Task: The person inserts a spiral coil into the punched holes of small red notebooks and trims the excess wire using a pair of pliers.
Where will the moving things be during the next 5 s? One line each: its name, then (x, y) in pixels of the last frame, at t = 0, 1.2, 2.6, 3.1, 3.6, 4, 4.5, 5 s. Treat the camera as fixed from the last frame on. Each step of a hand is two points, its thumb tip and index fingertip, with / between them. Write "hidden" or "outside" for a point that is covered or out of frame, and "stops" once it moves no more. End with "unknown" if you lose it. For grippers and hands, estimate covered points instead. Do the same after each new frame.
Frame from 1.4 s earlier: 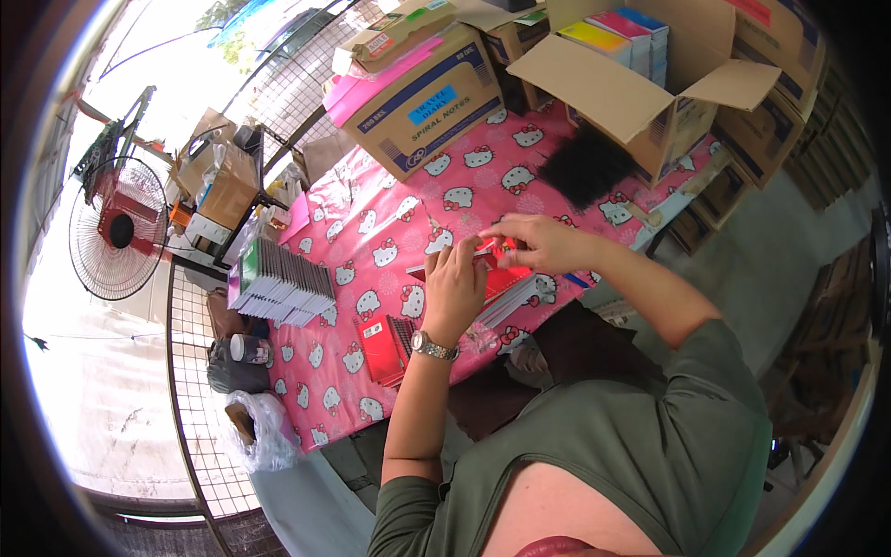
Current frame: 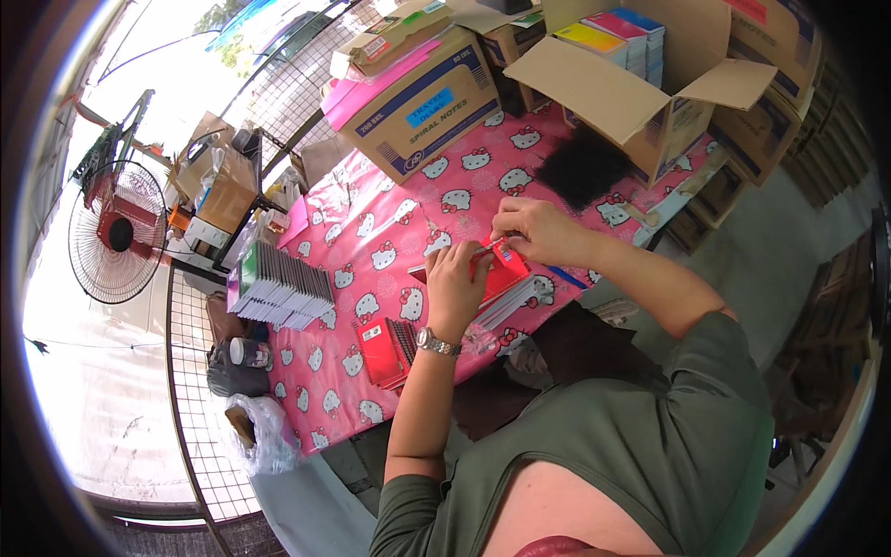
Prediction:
small red notebook: (452, 267) (458, 272) (462, 273) (480, 264) (482, 260) (476, 253) (475, 255) (371, 318)
blue-handled pliers: (562, 274) (562, 274) (562, 274) (562, 274) (555, 236) (456, 296) (439, 305) (541, 243)
dark green pad: hidden (495, 234) (455, 247) (535, 216) stops
black spiral coil: (498, 244) (507, 261) (484, 265) (462, 240) (460, 235) (463, 232) (466, 234) (372, 302)
left hand: (487, 258)/(477, 249) (479, 271)/(466, 259) (453, 276)/(432, 259) (442, 272)/(433, 268) (440, 261)/(437, 270) (443, 264)/(437, 265) (443, 273)/(435, 260) (347, 305)/(348, 296)
right hand: (500, 247)/(494, 236) (512, 234)/(476, 245) (461, 246)/(433, 256) (535, 234)/(537, 198) (552, 245)/(556, 211) (480, 300)/(467, 262) (476, 301)/(458, 267) (551, 252)/(548, 222)

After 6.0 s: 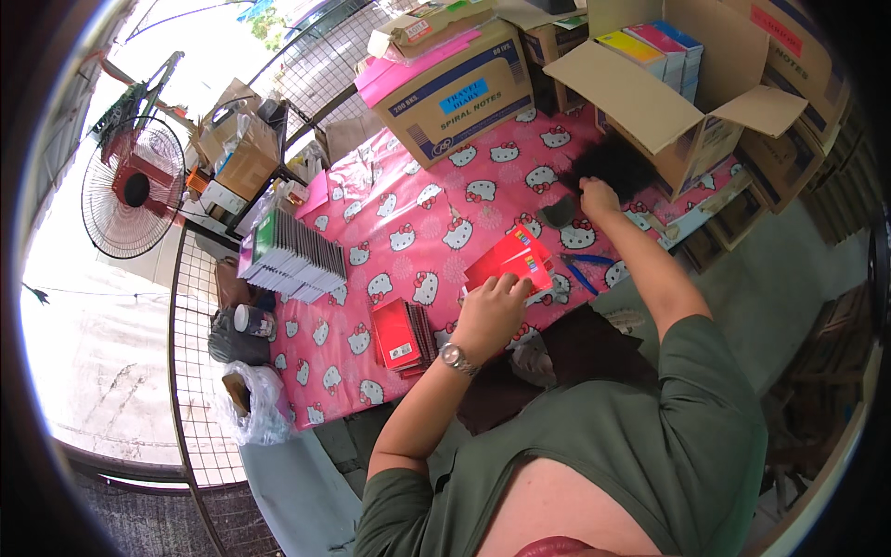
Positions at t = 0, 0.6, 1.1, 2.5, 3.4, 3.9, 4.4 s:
small red notebook: (512, 276) (484, 261) (474, 258) (480, 262) (491, 264) (493, 260) (496, 254)
dark green pad: (560, 212) (560, 212) (560, 212) (560, 212) (518, 235) (511, 231) (489, 230)
black spiral coil: (574, 181) (524, 238) (523, 237) (519, 257) (532, 257) (529, 252) (500, 247)
left hand: (517, 297)/(520, 282) (501, 261)/(489, 248) (501, 255)/(495, 243) (505, 265)/(500, 251) (515, 267)/(495, 248) (505, 264)/(484, 242) (483, 259)/(470, 246)
right hand: (586, 196)/(584, 185) (528, 245)/(516, 234) (528, 237)/(515, 228) (519, 256)/(505, 236) (534, 254)/(506, 242) (523, 244)/(495, 234) (500, 235)/(478, 237)

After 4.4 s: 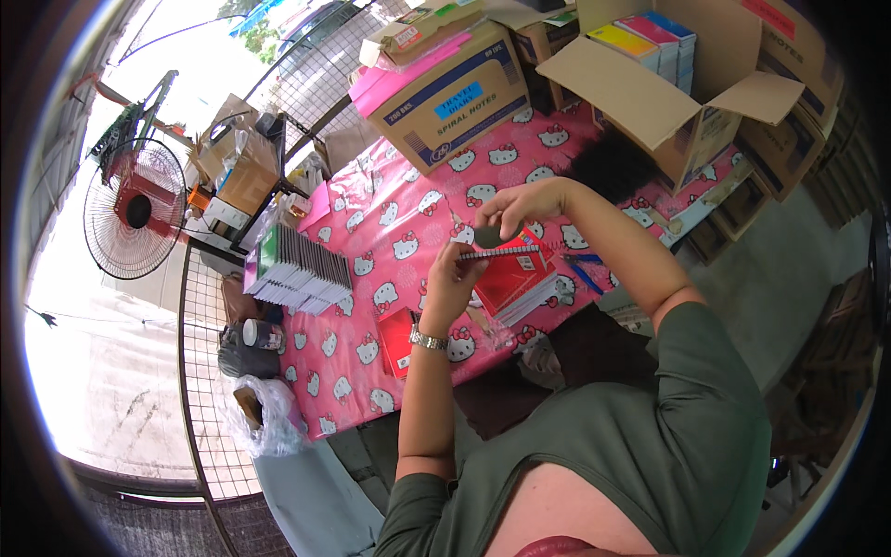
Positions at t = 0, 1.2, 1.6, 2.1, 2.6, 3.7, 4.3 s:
small red notebook: (498, 259) (503, 258) (456, 270) (397, 339) stops
small red notebook: (514, 276) (514, 276) (514, 276) (514, 276) (510, 273) (479, 270) (479, 270)
blue-handled pliers: (582, 267) (487, 297) (524, 279) (579, 280) stops
dark green pad: (490, 235) (557, 226) (557, 226) (557, 226) (557, 226) hidden (544, 225)
black spiral coil: (501, 252) (492, 236) (442, 260) (413, 334) stops
black spiral coil: hidden hidden hidden hidden (574, 177) (538, 243) (561, 253)
left hand: (486, 263)/(472, 251) (469, 272)/(465, 261) (431, 294)/(430, 287) (387, 355)/(376, 351) (525, 303)/(528, 286) (516, 262)/(508, 248) (520, 270)/(511, 258)
right hand: (501, 239)/(480, 242) (508, 310)/(496, 266) (524, 294)/(515, 263) (588, 203)/(592, 195) (580, 183)/(573, 174) (537, 242)/(529, 235) (538, 235)/(554, 213)

